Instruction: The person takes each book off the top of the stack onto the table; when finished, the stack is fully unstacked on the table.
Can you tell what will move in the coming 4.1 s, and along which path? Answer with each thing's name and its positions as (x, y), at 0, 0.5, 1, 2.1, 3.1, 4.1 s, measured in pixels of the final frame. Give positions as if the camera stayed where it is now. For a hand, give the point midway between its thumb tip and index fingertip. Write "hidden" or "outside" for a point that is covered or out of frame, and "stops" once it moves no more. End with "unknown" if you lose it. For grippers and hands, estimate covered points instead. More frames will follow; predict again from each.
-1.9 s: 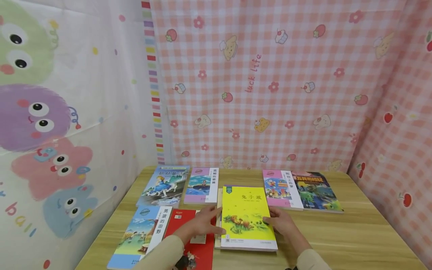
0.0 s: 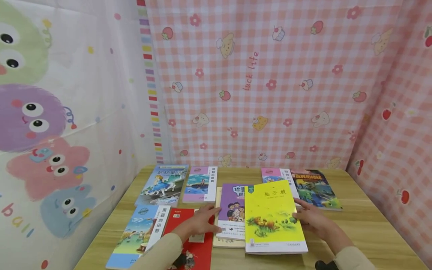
yellow book: (273, 217) (304, 236) (303, 240) stops
purple book with cartoon family: (234, 211) (234, 211) (234, 211) (234, 211) (245, 209) hidden
right hand: (288, 203) (317, 221) (317, 228) (265, 206) (259, 204) unknown

